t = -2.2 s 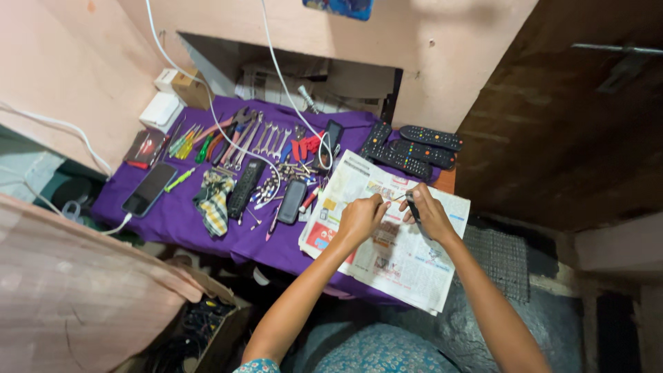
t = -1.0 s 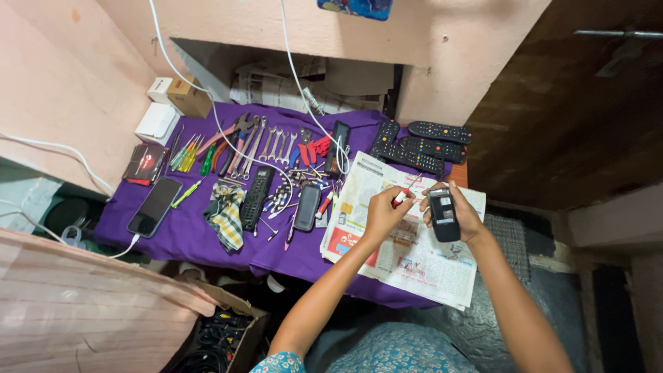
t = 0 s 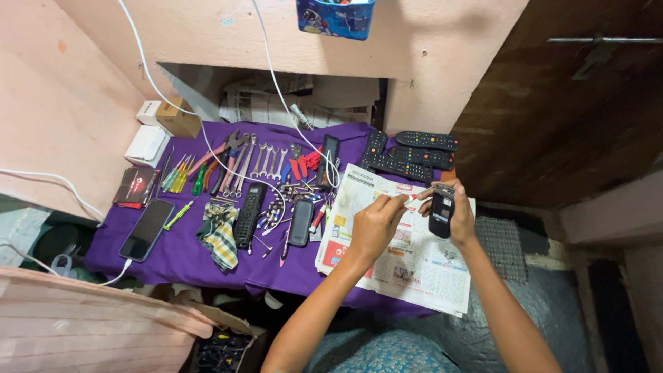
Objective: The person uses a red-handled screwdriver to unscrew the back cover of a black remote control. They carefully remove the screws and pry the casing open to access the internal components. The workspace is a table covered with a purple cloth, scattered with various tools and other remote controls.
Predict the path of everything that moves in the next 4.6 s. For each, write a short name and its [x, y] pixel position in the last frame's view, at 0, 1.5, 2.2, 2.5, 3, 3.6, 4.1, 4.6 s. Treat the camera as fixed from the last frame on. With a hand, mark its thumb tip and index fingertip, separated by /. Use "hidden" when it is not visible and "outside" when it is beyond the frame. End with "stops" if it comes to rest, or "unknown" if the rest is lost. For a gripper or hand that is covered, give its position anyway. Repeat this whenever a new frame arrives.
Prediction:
small black handset with open back: [441, 211] [451, 212] [454, 217] [455, 217] [442, 223] [423, 220] [417, 222] [442, 231]
red-handled screwdriver: [406, 201] [421, 197] [428, 198] [430, 201] [414, 208] [391, 218] stops
left hand: [405, 209]/[406, 199] [414, 213]/[423, 197] [418, 213]/[426, 197] [427, 207]/[422, 202] [411, 214]/[401, 210] [390, 215]/[383, 219] [393, 216]/[384, 217] [395, 214]/[402, 204]
right hand: [462, 185]/[435, 188] [472, 185]/[445, 189] [476, 190]/[448, 194] [475, 190]/[449, 196] [453, 194]/[432, 199] [417, 210]/[420, 215] [406, 224]/[422, 215] [449, 198]/[423, 210]

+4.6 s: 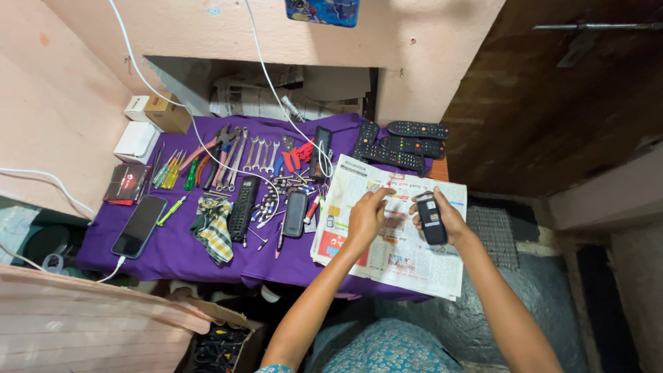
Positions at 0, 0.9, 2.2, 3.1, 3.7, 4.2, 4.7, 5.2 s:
small black handset with open back: [431, 219] [429, 220] [441, 210] [442, 208] [440, 209] stops
red-handled screwdriver: [381, 203] [402, 200] [406, 184] [412, 183] [411, 183] [411, 183] [411, 184] [403, 188]
left hand: [385, 203]/[391, 193] [412, 199]/[410, 196] [405, 187]/[400, 179] [410, 188]/[397, 186] [410, 187]/[399, 187] [409, 186]/[397, 184] [410, 188]/[397, 188] [414, 183]/[393, 189]
right hand: [437, 187]/[413, 199] [436, 189]/[414, 200] [462, 178]/[430, 184] [462, 177]/[432, 184] [460, 177]/[429, 184] [459, 176]/[427, 184] [458, 176]/[426, 184] [453, 179]/[423, 187]

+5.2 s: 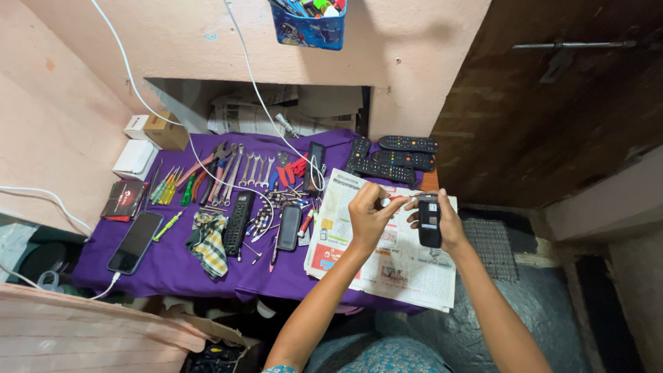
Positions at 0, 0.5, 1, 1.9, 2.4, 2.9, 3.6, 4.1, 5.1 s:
small black handset with open back: [429, 221] [431, 221] [427, 222] [428, 221] [429, 220] [428, 221] [403, 218] [413, 219] [433, 220]
red-handled screwdriver: [395, 200] [396, 192] [394, 200] [392, 198] [399, 193] [395, 197] [359, 203] [360, 202] [400, 203]
left hand: [405, 195]/[385, 201] [389, 197]/[397, 183] [399, 190]/[388, 200] [398, 194]/[386, 198] [395, 195]/[396, 184] [404, 195]/[393, 197] [368, 192]/[359, 201] [369, 198]/[367, 197] [403, 207]/[391, 204]
right hand: [445, 190]/[416, 199] [446, 189]/[417, 198] [441, 190]/[415, 199] [441, 189]/[416, 199] [442, 188]/[416, 197] [439, 189]/[416, 198] [394, 220]/[407, 214] [410, 201]/[407, 208] [449, 189]/[421, 197]

